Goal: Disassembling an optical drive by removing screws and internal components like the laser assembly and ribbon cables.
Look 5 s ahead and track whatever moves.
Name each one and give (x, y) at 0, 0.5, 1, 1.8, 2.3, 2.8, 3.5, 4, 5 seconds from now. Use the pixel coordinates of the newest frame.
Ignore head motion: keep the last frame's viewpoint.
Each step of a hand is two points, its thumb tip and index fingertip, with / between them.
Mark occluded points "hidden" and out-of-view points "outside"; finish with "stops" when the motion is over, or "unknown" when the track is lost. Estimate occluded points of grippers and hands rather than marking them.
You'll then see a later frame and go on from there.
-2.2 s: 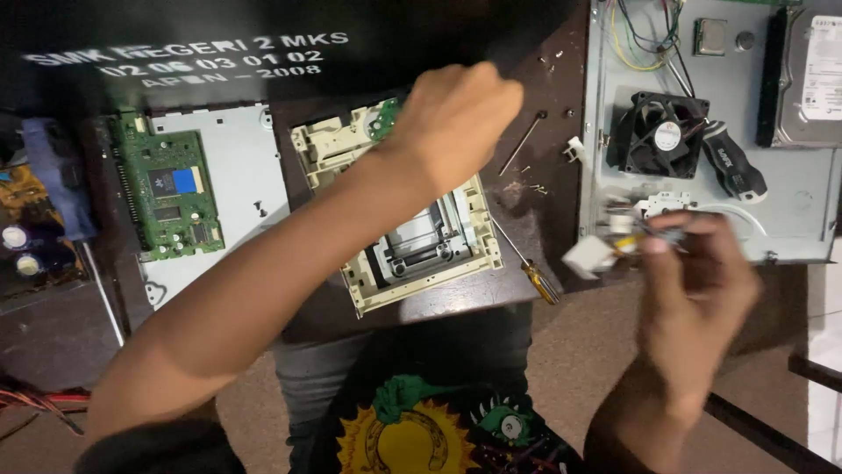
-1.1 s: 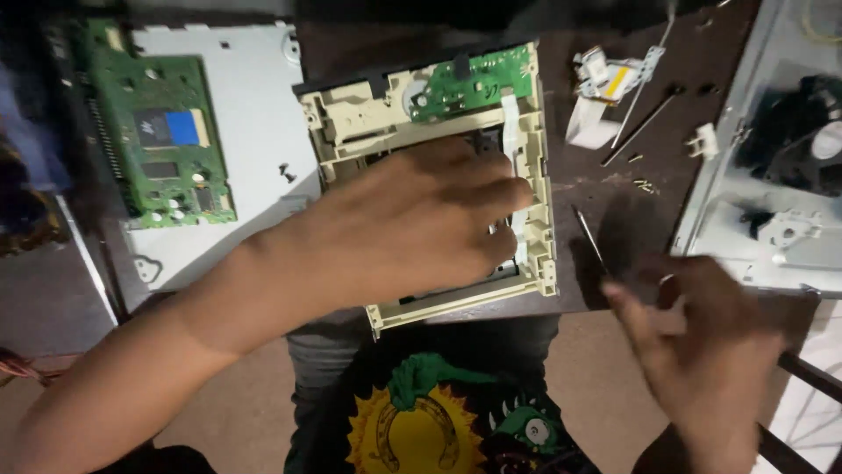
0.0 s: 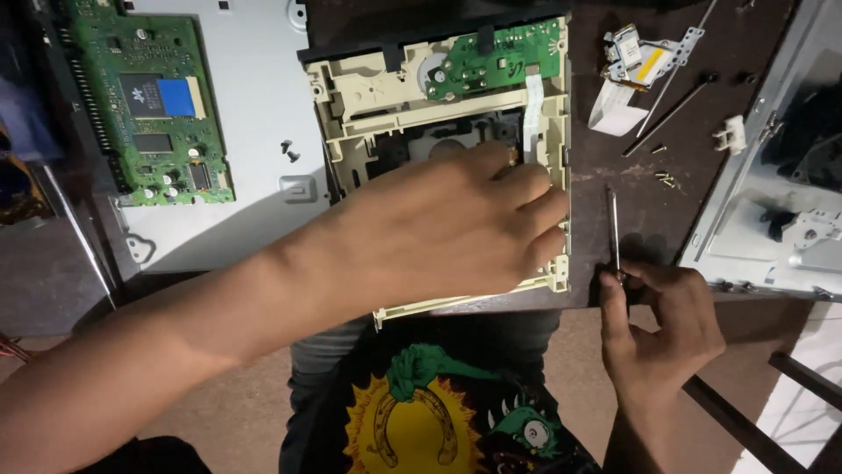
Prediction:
small yellow-handled screwdriver: (617, 263) (629, 229) (629, 229) (633, 280) (700, 211) (649, 171) (611, 156) (562, 175) (580, 178)
white ribbon cable: (531, 125) (534, 126) (540, 116) (660, 92) outside outside (566, 5) (555, 12) (599, 7)
left hand: (488, 199)/(509, 211) (508, 201)/(483, 212) (504, 204)/(501, 210) (537, 92)/(543, 109) (575, 108)/(644, 38) (547, 169)/(537, 158) (548, 143)/(517, 159) (534, 141)/(525, 161) (561, 163)/(514, 181)
right hand: (607, 271)/(624, 267) (506, 291)/(539, 261) (516, 287)/(530, 269) (632, 282)/(631, 268) (690, 233)/(735, 214) (690, 146)/(682, 152) (583, 143)/(623, 133) (554, 206)/(558, 220) (584, 203)/(637, 189)

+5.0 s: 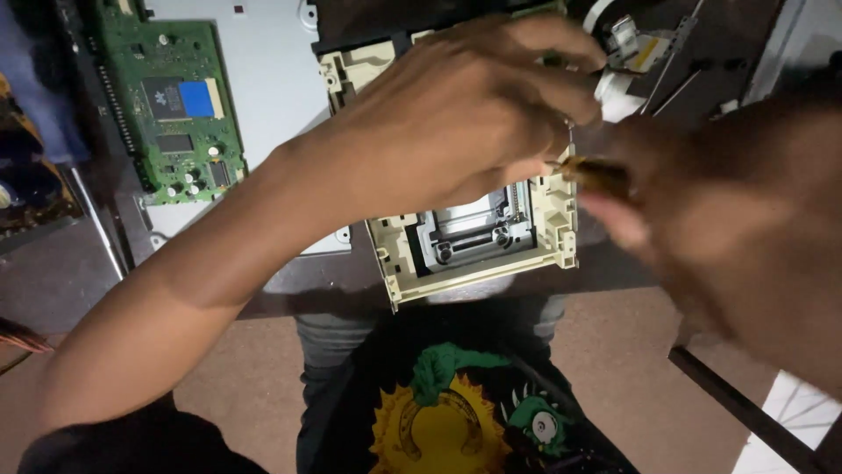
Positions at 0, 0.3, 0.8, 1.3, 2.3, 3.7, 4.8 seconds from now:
small yellow-handled screwdriver: (581, 171) (551, 186) (554, 170) (578, 160) (587, 173) hidden hidden
white ribbon cable: (596, 13) (620, 8) (618, 5) outside (658, 43) (616, 13) (612, 24)
left hand: (564, 158)/(520, 176) (555, 188)/(526, 192) (571, 189)/(550, 176) (557, 173)/(544, 160) (573, 194)/(542, 190) (578, 179)/(554, 169) (567, 183)/(553, 161)
right hand: (586, 195)/(636, 180) (624, 186)/(660, 192) (593, 195)/(621, 204) (577, 177)/(592, 145) (566, 216)/(627, 121) (564, 177)/(598, 185) (580, 217)/(641, 206)

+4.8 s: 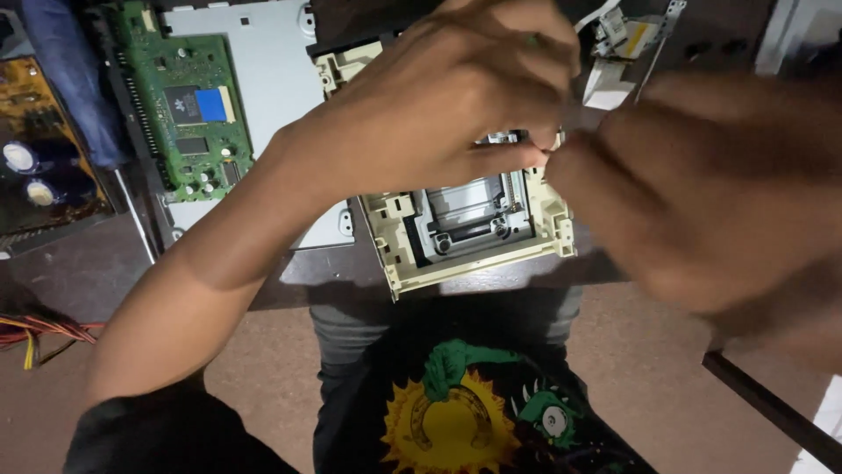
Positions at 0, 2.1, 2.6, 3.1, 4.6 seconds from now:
small yellow-handled screwdriver: hidden hidden (631, 163) hidden (652, 251)
beige optical drive chassis: (443, 155) (441, 157) (447, 159) (450, 135) (446, 149)
white ribbon cable: (595, 16) outside outside (550, 133) (550, 133)
left hand: (556, 170)/(539, 149) (539, 159)/(536, 144) (543, 167)/(520, 157) (641, 241)/(624, 249) (482, 170)/(488, 184)

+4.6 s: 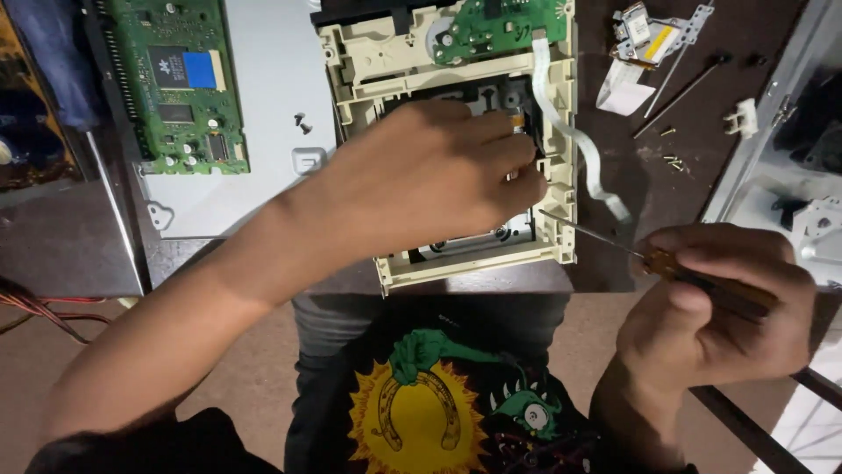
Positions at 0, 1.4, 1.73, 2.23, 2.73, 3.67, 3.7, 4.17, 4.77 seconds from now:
small yellow-handled screwdriver: (660, 263) (594, 203) (549, 227) (551, 217) (538, 207) (555, 187) (555, 186) (561, 179) (578, 208)
beige optical drive chassis: (454, 138) (451, 146) (451, 145) (453, 142) (442, 153) (453, 136) (452, 133) (459, 139) (450, 152)
left hand: (489, 164)/(495, 179) (529, 187)/(473, 216) (528, 219)/(471, 218) (513, 209)/(477, 207) (535, 209)/(487, 214) (522, 179)/(490, 199) (527, 183)/(484, 197) (564, 225)/(575, 211) (563, 229)/(534, 215)
right hand: (685, 292)/(703, 257) (599, 234)/(628, 198) (628, 273)/(569, 225) (627, 258)/(646, 269) (589, 251)/(627, 202) (573, 231)/(573, 250) (584, 224)/(582, 246) (650, 211)/(625, 170) (570, 250)/(620, 141)

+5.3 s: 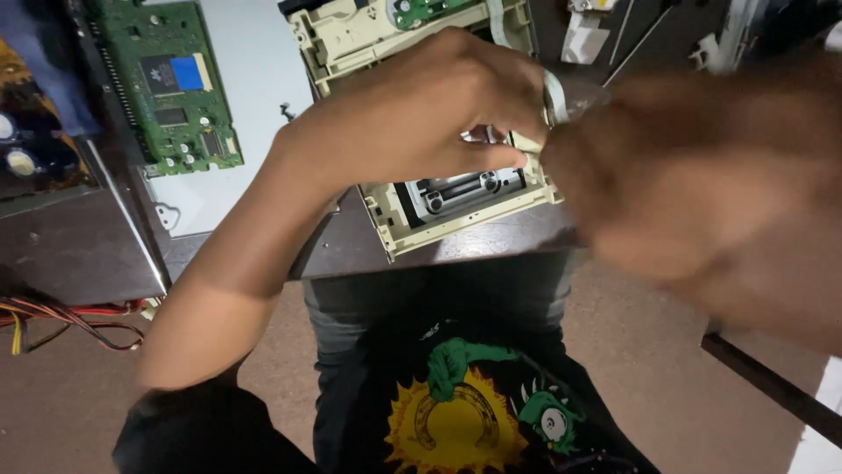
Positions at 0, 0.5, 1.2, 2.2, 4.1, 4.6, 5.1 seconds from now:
small yellow-handled screwdriver: (534, 154) (540, 152) (566, 151) (536, 138) hidden hidden outside
left hand: (540, 169)/(527, 164) (549, 173)/(514, 162) (523, 156)/(534, 151) (546, 155)/(511, 160) (461, 155)/(473, 158) (437, 159)/(442, 205) (633, 144)/(624, 161)
right hand: (619, 188)/(632, 150) (564, 188)/(596, 119) (535, 182)/(577, 102) (571, 108)/(611, 153) unknown

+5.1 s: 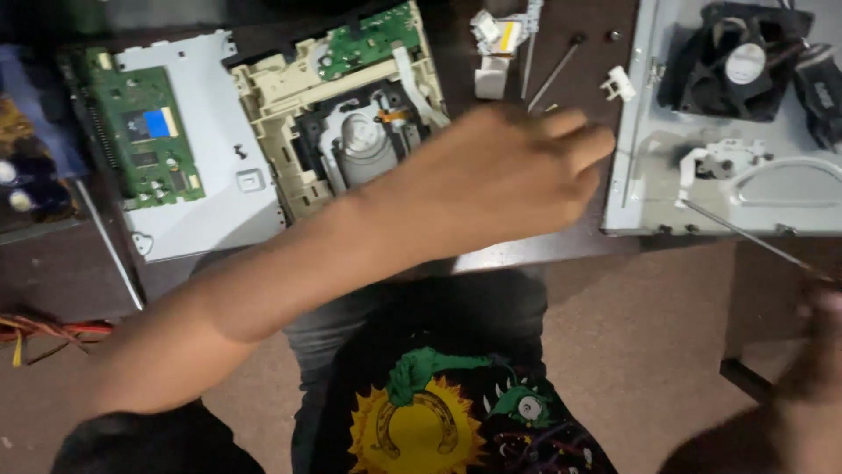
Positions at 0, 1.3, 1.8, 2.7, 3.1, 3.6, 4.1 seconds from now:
small yellow-handled screwdriver: (796, 263) (569, 218) stops
stepper motor with lead screw: (408, 138) hidden (387, 169) (438, 240) (447, 236) (438, 254) (702, 243)
left hand: (536, 165)/(524, 180) (402, 169)/(404, 171) (375, 157)/(373, 181) (428, 275)/(425, 276) (420, 252)/(420, 182) (434, 269)/(429, 230) (421, 255)/(412, 194)
right hand: (822, 285)/(800, 285) (559, 228)/(583, 224) (569, 228)/(591, 222) (454, 280)/(460, 268) (474, 278)/(460, 257) (477, 285)/(477, 240) (734, 253)/(731, 251)

